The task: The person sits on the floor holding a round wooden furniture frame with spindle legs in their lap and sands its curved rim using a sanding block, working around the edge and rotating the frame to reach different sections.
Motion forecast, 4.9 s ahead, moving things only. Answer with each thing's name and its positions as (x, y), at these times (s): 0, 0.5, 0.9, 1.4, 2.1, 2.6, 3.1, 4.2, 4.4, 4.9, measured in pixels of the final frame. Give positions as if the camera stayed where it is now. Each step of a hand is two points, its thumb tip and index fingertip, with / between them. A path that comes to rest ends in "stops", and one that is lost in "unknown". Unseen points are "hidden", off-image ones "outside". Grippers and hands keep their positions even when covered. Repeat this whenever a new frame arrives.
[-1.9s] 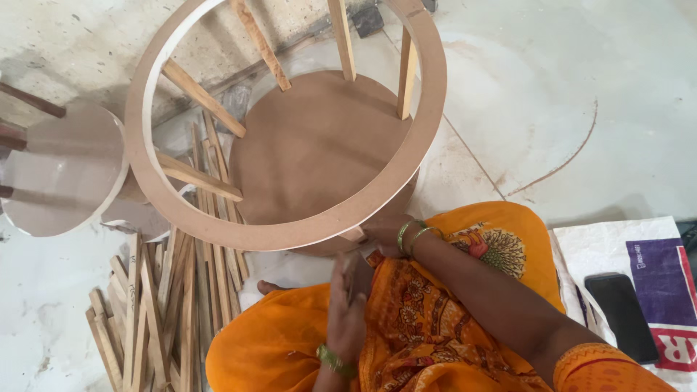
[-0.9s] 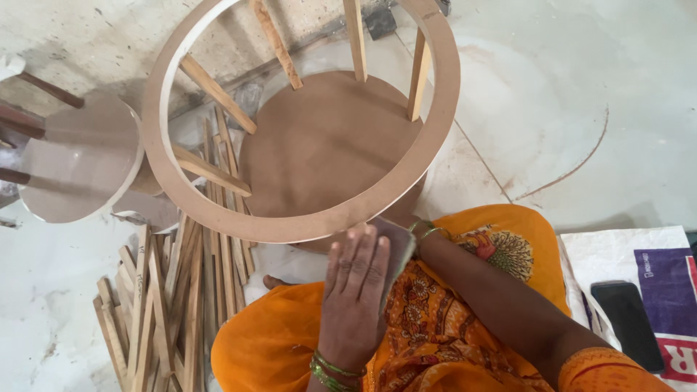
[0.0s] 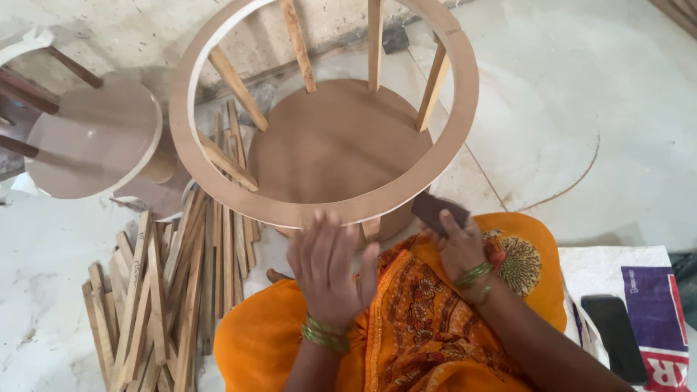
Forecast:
dark sanding block: (439, 212) (389, 233) (399, 230) (387, 241) (384, 238) (381, 237) (379, 240) (372, 238) stops
left hand: (369, 245)/(349, 226) (377, 194)/(359, 183) (380, 192)/(362, 182) (379, 194)/(361, 187) (374, 192)/(359, 198) (371, 194)/(357, 200) (369, 195)/(355, 201) (362, 197)/(348, 203) stops
right hand: (443, 207)/(438, 205) (382, 241)/(372, 218) (392, 233)/(387, 221) (378, 244)/(381, 210) (372, 238)/(370, 220) (369, 240)/(360, 222) (368, 239)/(360, 225) (376, 245)/(366, 222) (376, 248)/(366, 221) (380, 255)/(373, 219)

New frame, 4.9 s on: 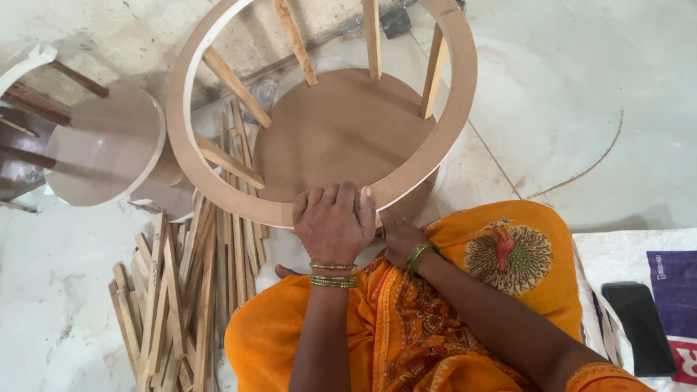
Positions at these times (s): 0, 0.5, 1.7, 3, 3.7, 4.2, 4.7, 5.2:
dark sanding block: (383, 230) (390, 221) (395, 221) (436, 199) (399, 194) (400, 208) (402, 213) (404, 215)
left hand: (364, 189)/(352, 196) (368, 187)/(355, 195) (375, 183)/(360, 189) (373, 179)/(369, 183) (372, 181)/(365, 187) (370, 182)/(366, 191) (385, 190)/(363, 169) (386, 193)/(362, 169)
right hand: (391, 247)/(383, 211) (384, 226)/(373, 215) (388, 225)/(376, 205) (437, 205)/(424, 162) (396, 198)/(382, 166) (401, 215)/(377, 179) (393, 218)/(382, 189) (406, 233)/(381, 195)

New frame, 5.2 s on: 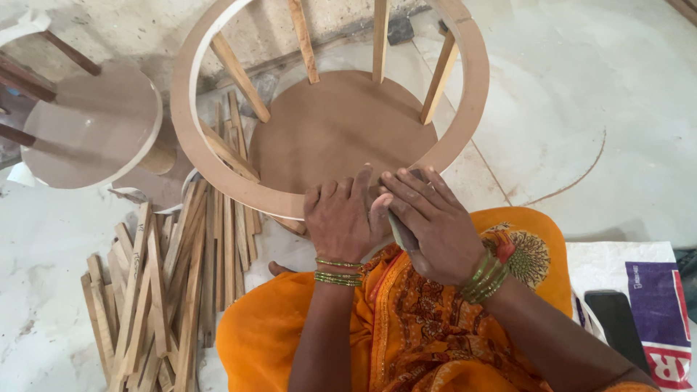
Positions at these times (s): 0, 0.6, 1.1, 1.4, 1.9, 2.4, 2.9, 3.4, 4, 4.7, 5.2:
dark sanding block: (405, 215) (402, 213) (406, 218) (394, 202) (379, 202) (379, 210) (385, 216) (401, 216) (411, 205) (411, 179) (427, 181)
left hand: (389, 192)/(365, 167) (389, 193)/(364, 161) (388, 193)/(363, 160) (382, 184)/(363, 157) (332, 168)/(333, 164) (334, 168)/(336, 168) stops
right hand: (406, 233)/(384, 194) (398, 223)/(381, 190) (405, 235)/(384, 194) (395, 219)/(374, 181) (382, 218)/(359, 175) (382, 235)/(358, 186) (390, 240)/(361, 192) (413, 242)/(377, 192) (425, 227)/(388, 180) (411, 190)/(389, 161) (432, 193)/(404, 161)

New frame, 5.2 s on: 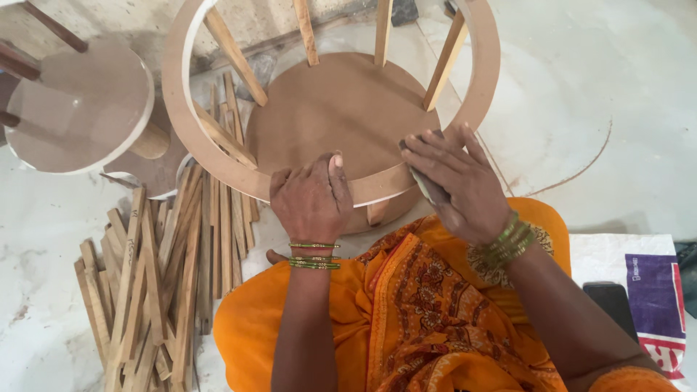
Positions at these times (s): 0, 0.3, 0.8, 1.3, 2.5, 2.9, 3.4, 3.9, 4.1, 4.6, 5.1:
dark sanding block: (429, 171) (430, 169) (432, 153) (445, 136) (444, 141) (441, 162) (437, 177) (426, 182) (419, 177) (418, 186) (409, 188)
right hand: (434, 183)/(406, 149) (428, 180)/(406, 149) (428, 159)/(408, 134) (445, 146)/(423, 117) (439, 147)/(421, 122) (441, 172)/(418, 143) (449, 195)/(414, 158) (439, 199)/(401, 163) (422, 189)/(397, 160) (428, 206)/(395, 171) (417, 205)/(384, 172)

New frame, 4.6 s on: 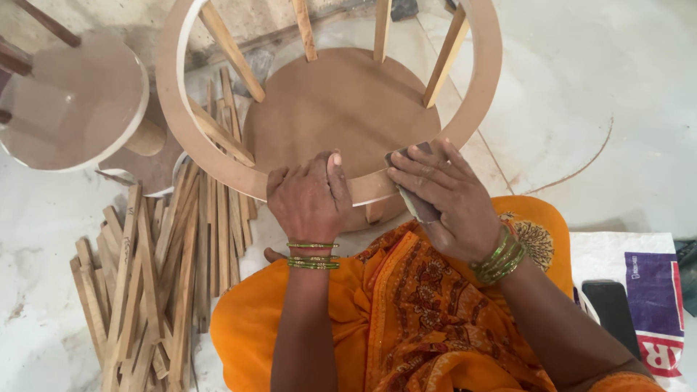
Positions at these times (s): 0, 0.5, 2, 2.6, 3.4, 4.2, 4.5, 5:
dark sanding block: (417, 184) (408, 186) (376, 191) (373, 196) (371, 204) (368, 214) (355, 203) (353, 208)
left hand: (332, 154)/(333, 156) (333, 153)/(334, 158) (333, 156)/(334, 160) (333, 155)/(336, 158) (339, 156)/(334, 131) (346, 155)/(335, 131) (341, 155)/(330, 125) (349, 156)/(328, 119)
right hand: (428, 204)/(394, 169) (417, 204)/(383, 170) (384, 212)/(354, 177) (375, 219)/(350, 183) (374, 230)/(347, 191) (371, 235)/(345, 200) (350, 226)/(332, 189) (355, 230)/(330, 194)

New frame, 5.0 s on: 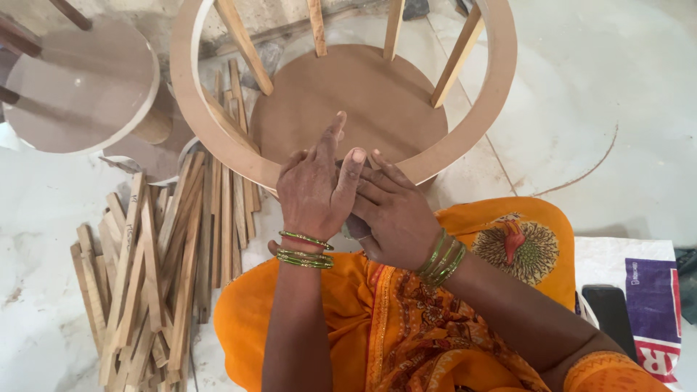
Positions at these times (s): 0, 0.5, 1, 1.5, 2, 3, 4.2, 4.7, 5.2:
dark sanding block: (359, 203) (356, 215) (356, 221) (332, 203) (346, 220) (324, 198) (329, 208) (326, 200) (342, 197)
left hand: (359, 150)/(338, 113) (359, 156)/(329, 111) (334, 151)/(304, 94) (327, 183)/(319, 161) (286, 199)/(254, 159) (280, 197)/(263, 158) (274, 197)/(263, 158) stops
right hand: (360, 225)/(337, 188) (353, 235)/(335, 196) (355, 235)/(331, 193) (345, 232)/(325, 180) (346, 230)/(324, 180) (338, 218)/(309, 172) (345, 229)/(315, 183) (338, 223)/(309, 175) (357, 225)/(327, 171)

